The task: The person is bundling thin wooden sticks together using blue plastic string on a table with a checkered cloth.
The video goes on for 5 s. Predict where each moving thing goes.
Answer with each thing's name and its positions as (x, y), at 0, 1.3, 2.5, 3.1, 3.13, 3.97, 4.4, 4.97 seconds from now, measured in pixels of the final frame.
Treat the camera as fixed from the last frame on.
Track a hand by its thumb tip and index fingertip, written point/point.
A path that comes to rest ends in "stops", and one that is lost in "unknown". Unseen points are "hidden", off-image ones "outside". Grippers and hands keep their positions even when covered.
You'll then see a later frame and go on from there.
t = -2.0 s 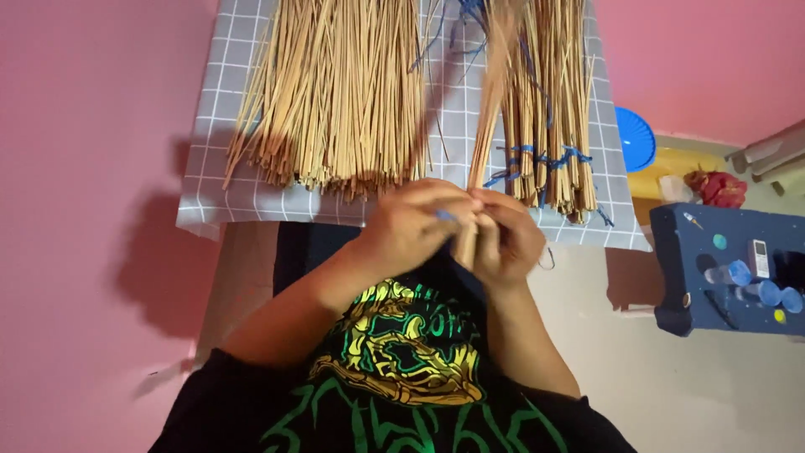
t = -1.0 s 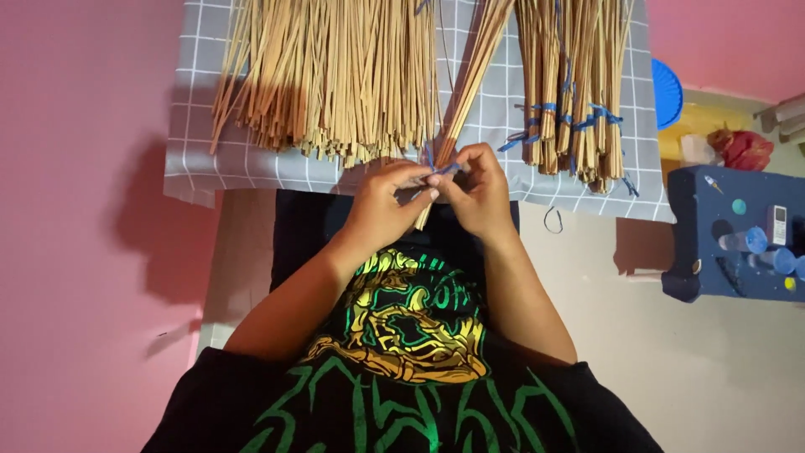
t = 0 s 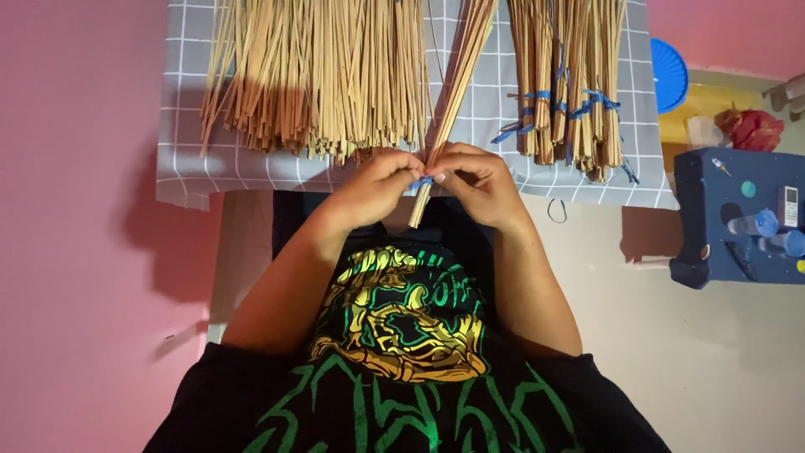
thin bundle of wooden sticks: (460, 73) (452, 73) (454, 82) (459, 69) (464, 70) outside (599, 5) hidden
blue plastic string: (423, 181) (430, 183) (441, 179) (455, 193) (464, 195) (583, 103) (600, 99) hidden
left hand: (419, 172)/(424, 181) (423, 186)/(425, 178) (402, 177)/(414, 177) (435, 209)/(443, 193) (431, 210)/(438, 193) (395, 211)/(403, 208) (403, 217)/(412, 215) (404, 226)/(412, 222)
right hand: (426, 174)/(424, 174) (438, 177)/(429, 180) (477, 186)/(458, 186) (461, 222)/(463, 186) (472, 225)/(472, 190) (575, 117)/(586, 110) (589, 106)/(601, 79) (541, 16)/(557, 9)

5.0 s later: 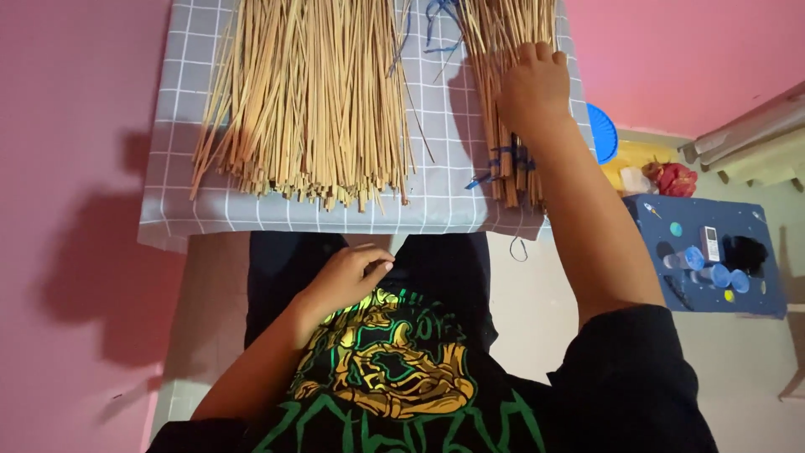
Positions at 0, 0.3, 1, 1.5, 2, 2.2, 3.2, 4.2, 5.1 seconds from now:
bunch of thin wooden sticks: hidden hidden hidden hidden (406, 70) (411, 64) (341, 53) (377, 81) (274, 80)
left hand: (389, 265)/(395, 262) (385, 265)/(391, 260) (358, 228)/(357, 224) (360, 233)/(360, 237) (373, 257)/(379, 253) (375, 222)/(379, 241) (353, 142)/(363, 128) (385, 177)/(387, 163) (305, 167)/(325, 173)
right hand: (501, 88)/(513, 82) (506, 59)/(516, 64) unknown

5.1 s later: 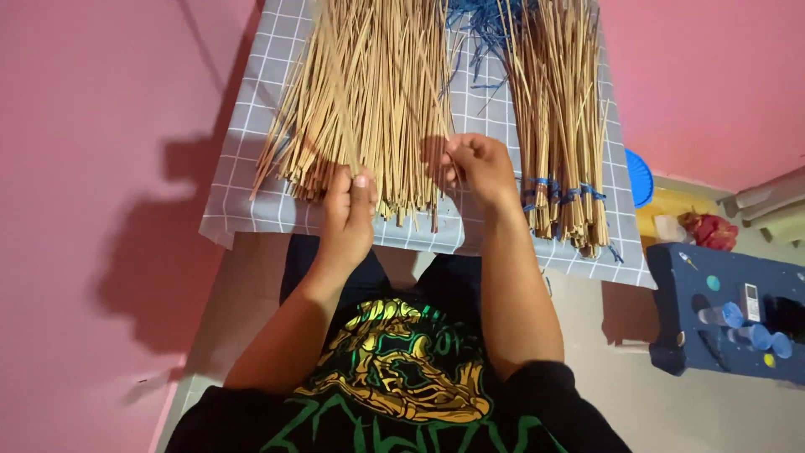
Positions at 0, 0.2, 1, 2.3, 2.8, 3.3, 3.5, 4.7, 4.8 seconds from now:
bunch of thin wooden sticks: (342, 101) (378, 97) (327, 91) (357, 99) (357, 101) (450, 92) (486, 94) (437, 103) (409, 108)
left hand: (358, 177)/(373, 184) (384, 176)/(399, 172) (333, 170)/(361, 192) (378, 185)/(393, 187) (371, 177)/(379, 202) (469, 173)/(458, 180) (473, 182)/(472, 188) (424, 224)/(419, 183) (404, 209)/(411, 195)
right hand: (453, 147)/(448, 148) (445, 169)/(442, 165) (433, 136)/(439, 146) (428, 158)/(438, 170) (457, 158)/(454, 167) (451, 196)/(452, 200) (497, 197)/(514, 157) (414, 170)/(408, 190) (430, 155)/(406, 159)

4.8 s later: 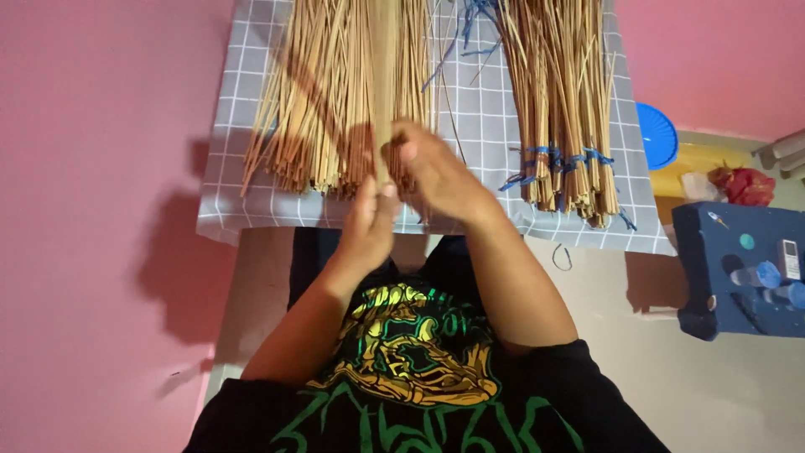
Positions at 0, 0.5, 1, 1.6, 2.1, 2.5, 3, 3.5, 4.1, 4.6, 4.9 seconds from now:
bunch of thin wooden sticks: (384, 82) (317, 80) (383, 65) (376, 82) (327, 69) (336, 74) (400, 78) (260, 69) (316, 74) (462, 47) (418, 48)
left hand: (389, 191)/(397, 176) (346, 170)/(349, 192) (411, 161)/(410, 169) (406, 152)/(408, 143) (348, 151)/(367, 154) (360, 155)/(375, 170) (404, 167)/(409, 173) (316, 150)/(336, 177) (363, 147)/(369, 182) (476, 143)/(464, 163) (481, 139)/(492, 157)
right hand: (404, 131)/(384, 137) (427, 123)/(433, 127) (452, 134)/(449, 132) (398, 147)/(389, 145) (416, 193)/(432, 202) (452, 188)/(456, 202) (403, 203)/(407, 204) (388, 130)/(396, 140) (439, 135)/(436, 142) (466, 155)/(458, 153) (501, 157)/(516, 131)

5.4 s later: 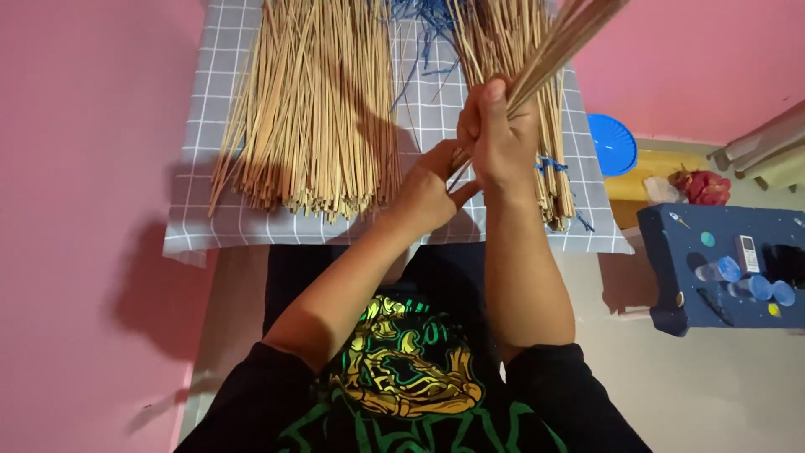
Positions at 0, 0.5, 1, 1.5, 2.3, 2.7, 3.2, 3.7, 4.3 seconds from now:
bunch of thin wooden sticks: (547, 60) (536, 85) (529, 94) (247, 112) (214, 169) (231, 147) (210, 187) (206, 151) (205, 153)
left hand: (482, 179)/(467, 153) (452, 199)/(453, 190) (435, 202)/(431, 156) (375, 150)/(396, 177) (314, 155)/(336, 205) (358, 204)/(357, 245) (330, 180)/(349, 228) (316, 172)/(349, 211) (330, 179)/(357, 212)
right hand: (494, 83)/(483, 124) (473, 127)/(466, 139) (469, 143)/(459, 161) (394, 198)/(398, 180) (391, 218)/(394, 204) (396, 269)/(406, 283) (405, 245)/(400, 237) (412, 230)/(391, 217) (402, 240)/(397, 229)

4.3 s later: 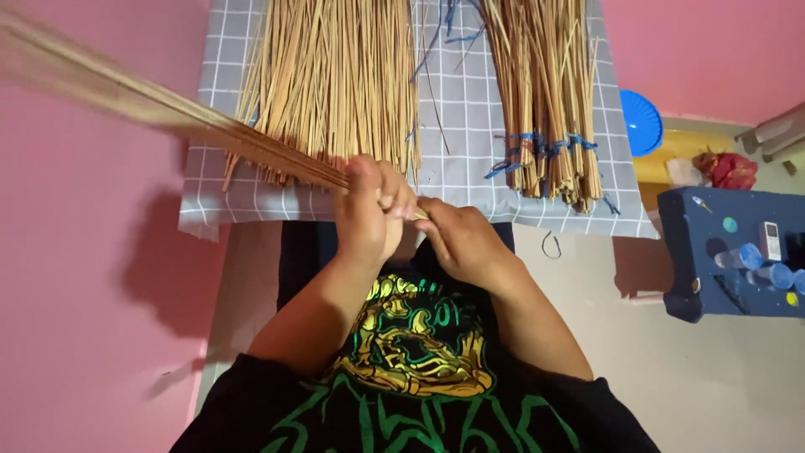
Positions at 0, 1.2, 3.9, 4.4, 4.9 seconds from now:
bunch of thin wooden sticks: (220, 130) (225, 197) (193, 21) (286, 119) (312, 196)
blue plastic string: hidden hidden hidden (411, 34) (464, 166)
left hand: (349, 160)/(376, 195) (364, 168)/(380, 211) (335, 3)/(313, 28) (419, 73)/(411, 43) (446, 139)/(479, 97)
right hand: (421, 224)/(415, 213) (458, 164)/(418, 152) unknown

